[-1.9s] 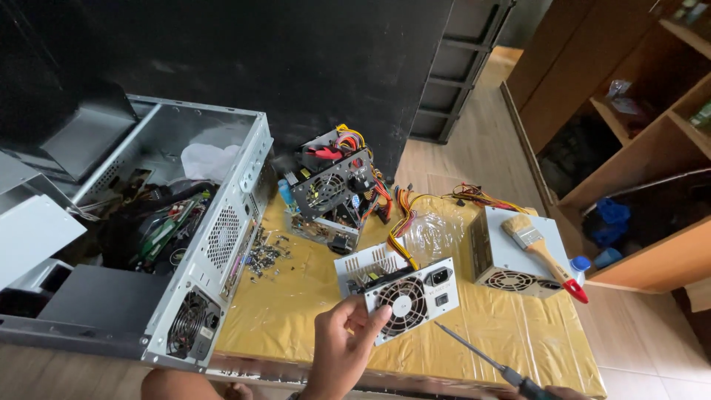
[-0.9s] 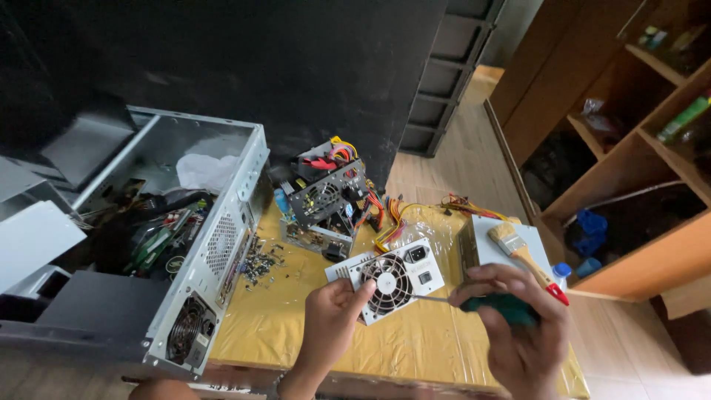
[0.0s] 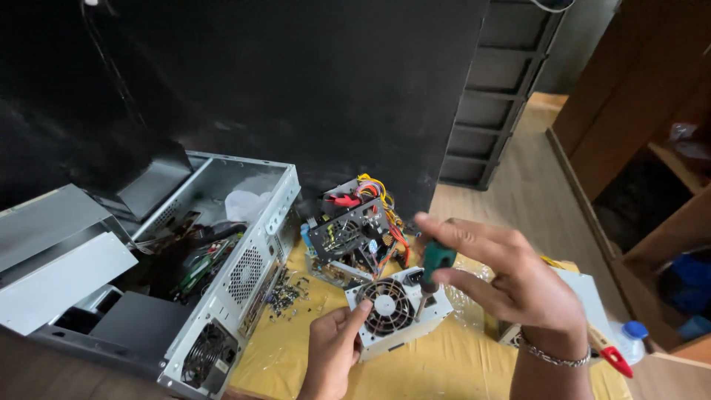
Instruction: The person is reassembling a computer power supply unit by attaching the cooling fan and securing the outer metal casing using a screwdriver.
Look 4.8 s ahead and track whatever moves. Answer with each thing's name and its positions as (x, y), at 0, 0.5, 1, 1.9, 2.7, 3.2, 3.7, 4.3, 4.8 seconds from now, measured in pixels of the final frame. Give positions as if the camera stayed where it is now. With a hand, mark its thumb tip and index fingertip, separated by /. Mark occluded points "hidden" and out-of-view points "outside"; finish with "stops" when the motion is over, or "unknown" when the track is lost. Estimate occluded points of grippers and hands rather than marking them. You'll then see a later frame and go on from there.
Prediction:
green-handled screwdriver: (432, 276) (432, 257) (434, 257) (432, 259) (435, 251) (466, 246) (464, 258) (478, 276) (481, 286)
left hand: (361, 306)/(361, 330) (359, 300)/(365, 322) (359, 300)/(362, 323) (361, 300)/(363, 324) (366, 296)/(356, 328) (313, 327)/(313, 318) (276, 327)/(277, 329) (337, 356)/(337, 344) (354, 362)/(356, 348)
right hand: (436, 283)/(418, 225) (426, 264)/(413, 210) (426, 259)/(418, 204) (418, 265)/(409, 215) (431, 249)/(432, 194) (462, 237)/(473, 181) (460, 256)/(476, 196) (503, 275)/(542, 206) (529, 268)/(546, 191)

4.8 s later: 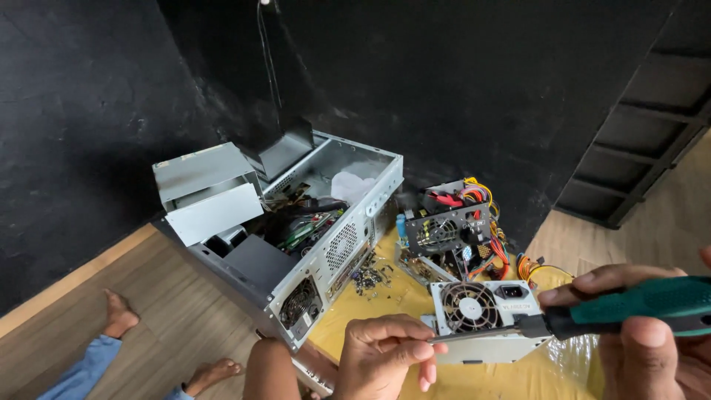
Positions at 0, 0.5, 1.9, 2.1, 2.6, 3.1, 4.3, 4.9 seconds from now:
green-handled screwdriver: (583, 319) (580, 307) (477, 276) (484, 272) (485, 267) (471, 269) (485, 269) (595, 290)
small screw: (428, 341) (420, 336) (454, 321) hidden hidden hidden hidden hidden
left hand: (424, 350)/(428, 338) (413, 347)/(415, 331) (452, 328)/(450, 310) (463, 325)/(459, 318) (449, 315)/(458, 314) (452, 317)/(458, 315) (443, 316)/(453, 316) (453, 335)/(446, 304)
right hand: (653, 316)/(698, 238) (629, 318)/(694, 246) (478, 288)/(489, 234) (480, 280)/(479, 231) (459, 283)/(486, 239) (462, 293)/(455, 229) (458, 287)/(457, 267) (545, 277)/(586, 291)

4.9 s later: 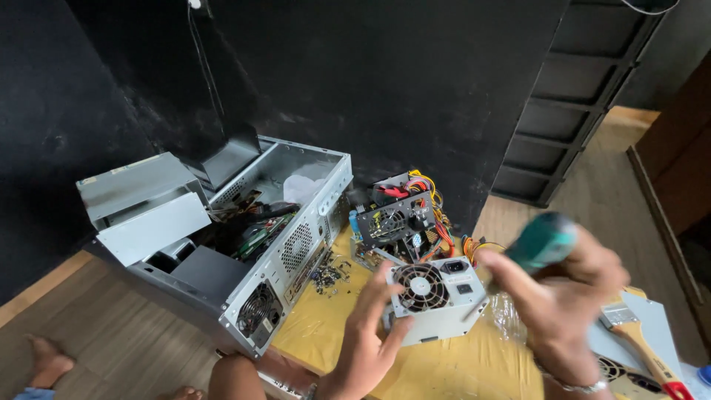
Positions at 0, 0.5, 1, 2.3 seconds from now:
power supply unit with fan and wires: (435, 300) (445, 330) (441, 354) (426, 352)
green-handled screwdriver: (522, 258) (550, 347) (564, 392) (512, 372)
left hand: (412, 321)/(403, 292) (423, 371)/(403, 317) outside/(418, 366) (382, 397)/(401, 372)

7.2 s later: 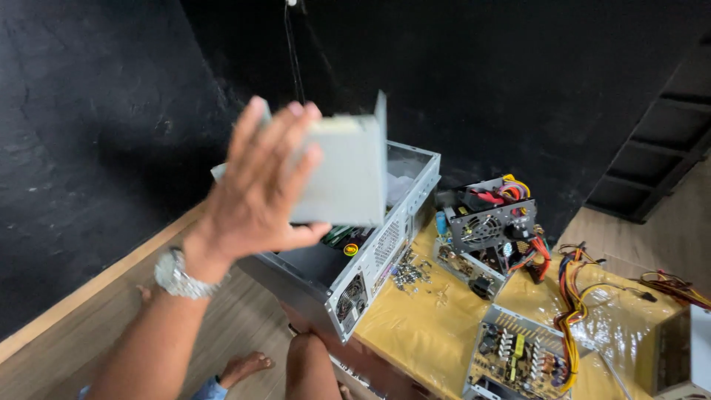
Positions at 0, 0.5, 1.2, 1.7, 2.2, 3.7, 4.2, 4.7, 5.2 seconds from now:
power supply unit with fan and wires: (520, 358) (520, 358) (520, 358) (520, 358) (520, 358) (570, 385) (555, 369) (633, 374) (592, 347)
grey metal power supply cover with label: (328, 169) (495, 342) outside (542, 370) (537, 368) (523, 375) (521, 362) (566, 383) (557, 385)
left hand: (333, 209)/(319, 150) (473, 340)/(493, 372) outside/(498, 321) (517, 332)/(500, 288) (516, 336)/(496, 292) outside/(486, 307) outside/(520, 289) outside/(580, 312) outside/(559, 318)

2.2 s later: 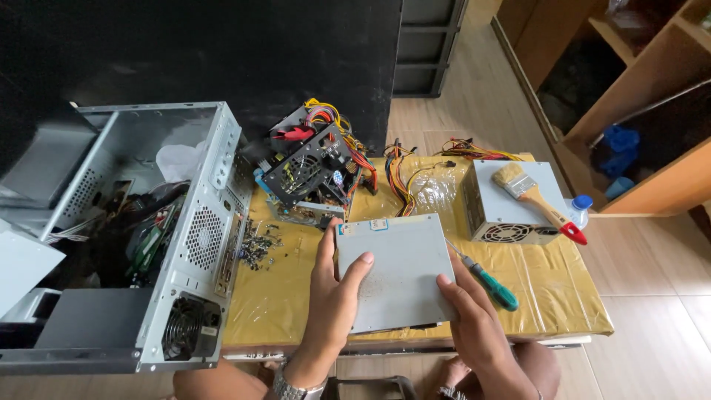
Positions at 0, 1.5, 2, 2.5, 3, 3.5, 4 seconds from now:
power supply unit with fan and wires: (394, 327) (389, 294) (383, 282) (409, 289) (402, 289) stops
grey metal power supply cover with label: (394, 272) (390, 281) (384, 272) (411, 281) (406, 285) stops
left hand: (365, 260)/(340, 223) (380, 328)/(341, 239) (375, 327)/(351, 216) (392, 338)/(400, 215) (384, 348)/(391, 225) (378, 346)/(389, 230) (377, 337)/(388, 232)
right hand: (444, 283)/(435, 249) (429, 293)/(431, 255) (428, 297)/(428, 270) (401, 343)/(395, 280) (393, 340)/(396, 291) (395, 345)/(396, 293) (395, 345)/(394, 291)

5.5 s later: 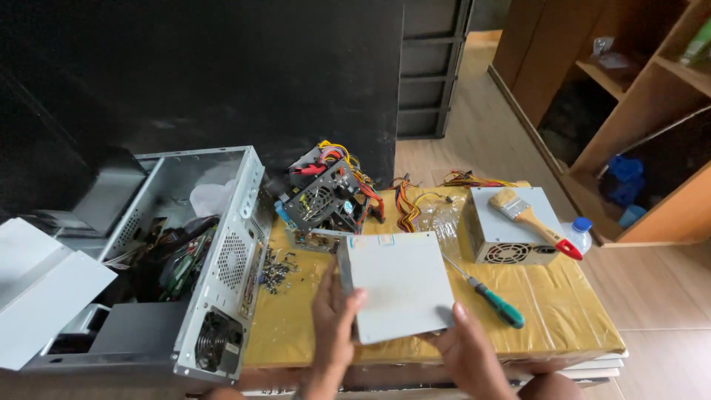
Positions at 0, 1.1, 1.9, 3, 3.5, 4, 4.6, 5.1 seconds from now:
power supply unit with fan and wires: (394, 293) (418, 281) (420, 276) (420, 284) (425, 290) (423, 293) (415, 296) (413, 310)
grey metal power supply cover with label: (398, 286) (420, 278) (421, 273) (421, 281) (427, 286) (425, 289) (416, 294) (415, 307)
left hand: (362, 298)/(344, 256) (402, 286)/(391, 232) (402, 290)/(394, 236) (408, 289)/(404, 229) (415, 302)/(405, 245) (413, 302)/(403, 251) (428, 363)/(356, 293) (406, 367)/(376, 264)
right hand: (450, 312)/(438, 290) (418, 320)/(425, 278) (413, 308)/(423, 273) (430, 320)/(472, 251) (428, 317)/(467, 255) (427, 322)/(466, 254) (444, 329)/(464, 264) (456, 322)/(450, 306)

